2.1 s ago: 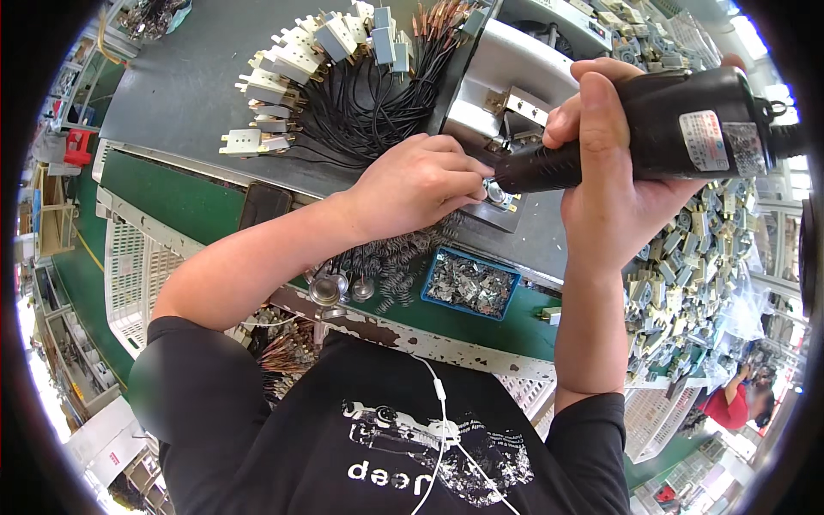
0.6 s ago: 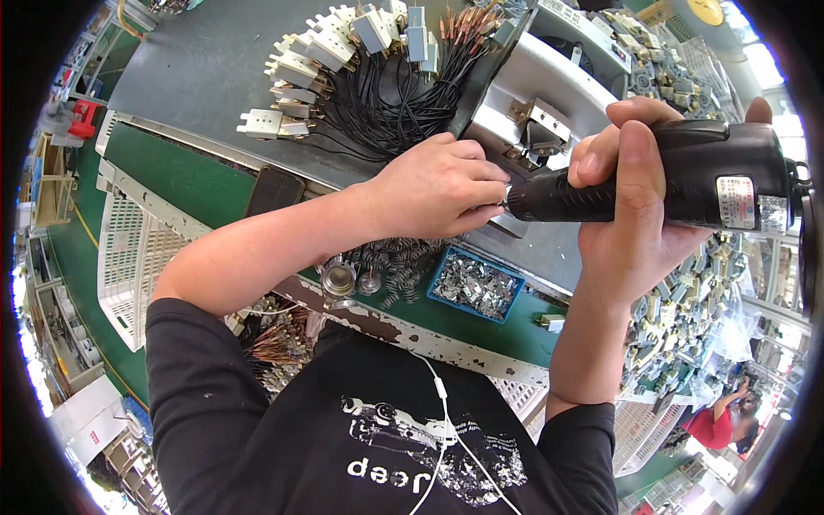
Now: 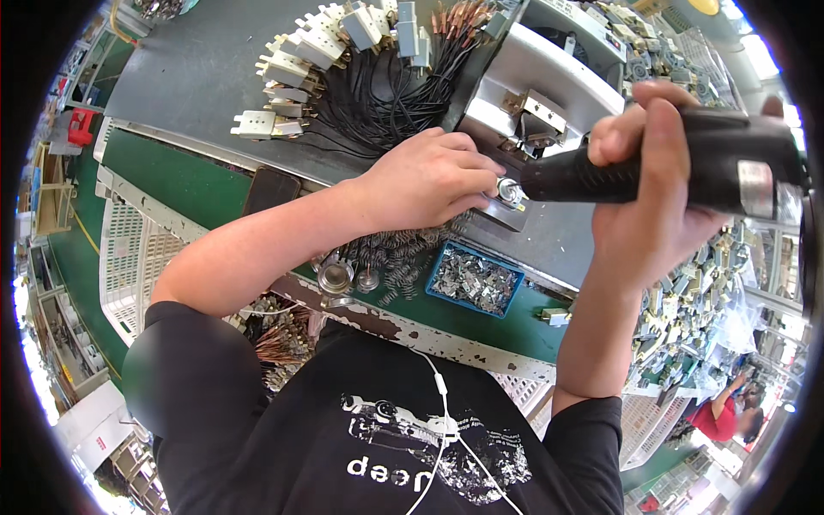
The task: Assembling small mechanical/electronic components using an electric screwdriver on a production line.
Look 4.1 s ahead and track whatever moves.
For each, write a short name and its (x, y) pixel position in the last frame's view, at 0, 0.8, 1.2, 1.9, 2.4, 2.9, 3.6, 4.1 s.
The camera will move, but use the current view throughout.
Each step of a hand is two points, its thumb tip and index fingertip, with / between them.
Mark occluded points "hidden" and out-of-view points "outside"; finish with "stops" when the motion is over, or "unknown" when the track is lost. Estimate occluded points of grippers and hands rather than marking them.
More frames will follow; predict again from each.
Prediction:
black electric screwdriver: (676, 164) (620, 94) (629, 124) (683, 166) (681, 134) stops
gray and white thermostat housing: (510, 192) (505, 193) (509, 196) (517, 209) (338, 12) (283, 46) stops
gray and white thermostat housing: hidden hidden hidden hidden (638, 258) (561, 235) (503, 190) (506, 193)
small coil spring: hidden hidden hidden hidden hidden hidden (452, 160) (479, 150)
left hand: (482, 205)/(484, 192) (483, 196)/(481, 175) (482, 200)/(477, 175) (488, 214)/(515, 195) (340, 29)/(352, 3) (431, 151)/(442, 149) (436, 161)/(444, 153) (462, 154)/(468, 140)
right hand: (621, 105)/(725, 80) (552, 69)/(640, 7) (548, 89)/(674, 38) (696, 122)/(722, 93) (643, 266)/(644, 240) (556, 248)/(555, 217) (511, 212)/(519, 192) (485, 169)/(491, 144)

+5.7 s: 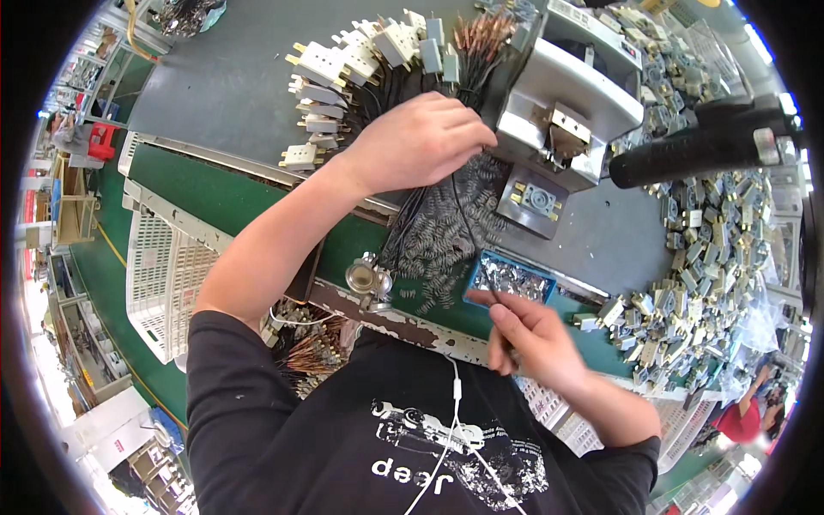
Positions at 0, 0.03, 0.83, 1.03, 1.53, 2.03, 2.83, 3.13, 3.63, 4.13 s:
round metal capsule with black lead: (515, 350) (520, 345) (569, 295) (584, 294) (575, 249) (545, 287) (568, 237) (548, 231) (546, 245) (567, 219)
left hand: (473, 153)/(485, 145) (473, 153)/(485, 145) (521, 202)/(526, 193) (518, 240)/(536, 220) (500, 238)/(512, 223) (492, 269)/(479, 252) (500, 226)/(507, 217) (503, 219)/(499, 208) (489, 236)/(497, 224) (482, 221)/(517, 217)
right hand: (499, 298)/(474, 293) (504, 300)/(481, 289) (539, 280)/(539, 264) (548, 282)/(556, 262) (564, 259)/(567, 217) (541, 193)/(546, 189) (566, 245)/(558, 216) (560, 230)/(539, 203) (548, 263)/(543, 228) (552, 239)/(552, 208)

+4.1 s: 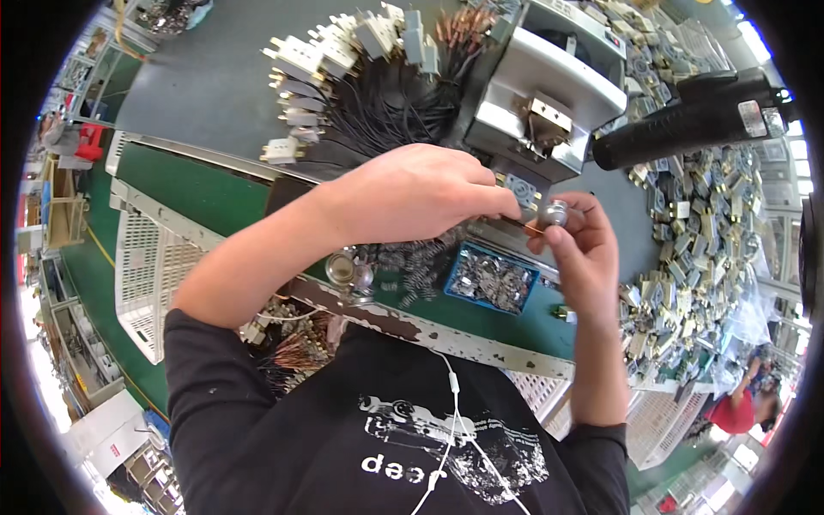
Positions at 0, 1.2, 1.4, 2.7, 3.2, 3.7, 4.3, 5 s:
black electric screwdriver: (682, 125) (682, 125) (684, 127) (631, 73) (665, 159) (654, 171) (650, 169) (625, 175)
round metal capsule with black lead: (552, 214) (519, 193) stops
left hand: (465, 215)/(501, 212) (502, 199)/(516, 179) (500, 201)/(509, 182) (500, 200)/(514, 180) (504, 201)/(513, 182) (500, 200)/(512, 180) (502, 199)/(513, 177) (497, 198)/(504, 181)
right hand: (536, 234)/(537, 203) (746, 182)/(786, 167) (720, 107)/(731, 90) (617, 12)/outside (665, 87)/(666, 84) (649, 116)/(703, 97) (637, 117)/(717, 93) (628, 116)/(631, 98)

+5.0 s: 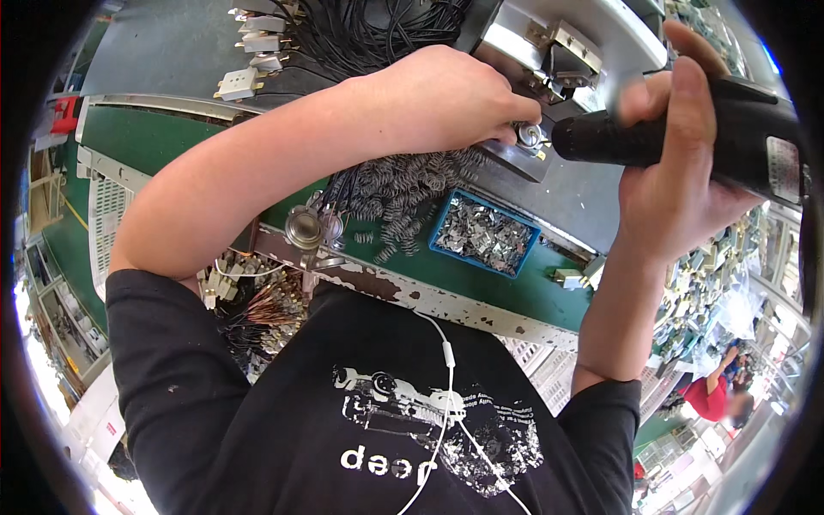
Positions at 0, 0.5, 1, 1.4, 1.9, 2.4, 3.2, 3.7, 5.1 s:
black electric screwdriver: (689, 138) (733, 208) (738, 121) (737, 110) (733, 151) (710, 145) (653, 39) (674, 85) (733, 125)
gray and white thermostat housing: (530, 138) (528, 135) (528, 135) (528, 135) (528, 135) (525, 137) (525, 133) (527, 140) (270, 38)
left hand: (499, 139)/(509, 120) (476, 244)/(475, 237) (491, 234)/(504, 231) (492, 221)/(513, 216) (500, 140)/(500, 128) (489, 142)/(495, 133) (499, 137)/(497, 114) (500, 145)/(497, 115) (254, 63)/(246, 29)

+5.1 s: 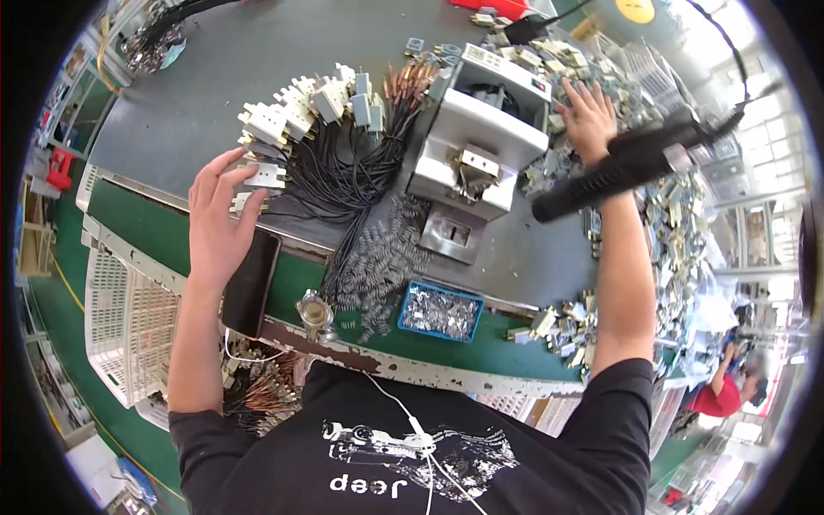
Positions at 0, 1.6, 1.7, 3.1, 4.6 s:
left hand: (253, 193)/(247, 166) (376, 209)/(381, 202) (378, 207)/(383, 200) (408, 225)/(419, 199) (403, 212)/(407, 196)
right hand: (561, 112)/(562, 84) (505, 276)/(519, 234) (500, 273)/(513, 231) (426, 230)/(428, 204) (424, 220)/(431, 195)

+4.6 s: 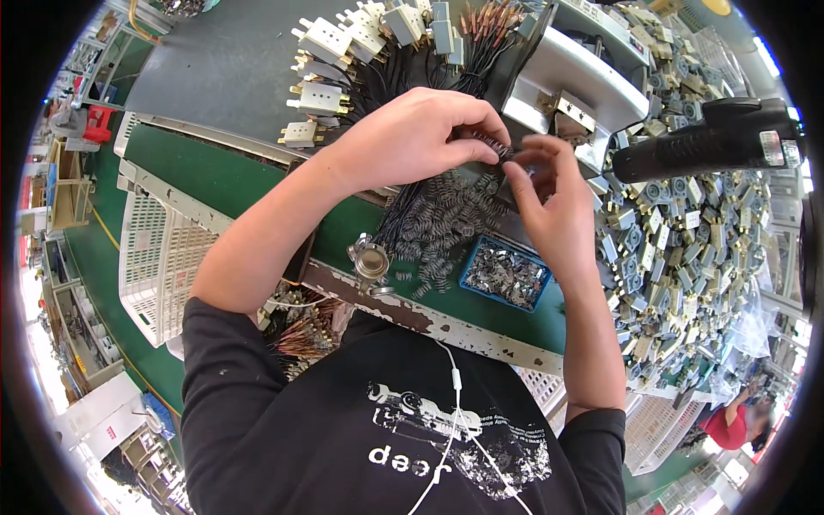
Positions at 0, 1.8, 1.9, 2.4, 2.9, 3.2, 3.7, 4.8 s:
round metal capsule with black lead: hidden (545, 276) (594, 247) (556, 272) (561, 271) (577, 257) (572, 223) (551, 216)
small coil spring: (497, 148) (466, 142) (501, 151) hidden hidden hidden hidden hidden
left hand: (493, 158)/(498, 141) (451, 145)/(452, 125) (490, 157)/(494, 140) (531, 190)/(536, 178) (530, 195)/(534, 181) (510, 239)/(525, 222) (515, 216)/(515, 206) (508, 224)/(509, 203)
right hand: (512, 172)/(522, 145) (520, 267)/(541, 266) (558, 234)/(564, 220) (527, 260)/(531, 230) (535, 281)/(550, 246) (555, 264)/(568, 233) (577, 229)/(561, 199) (542, 234)/(547, 197)

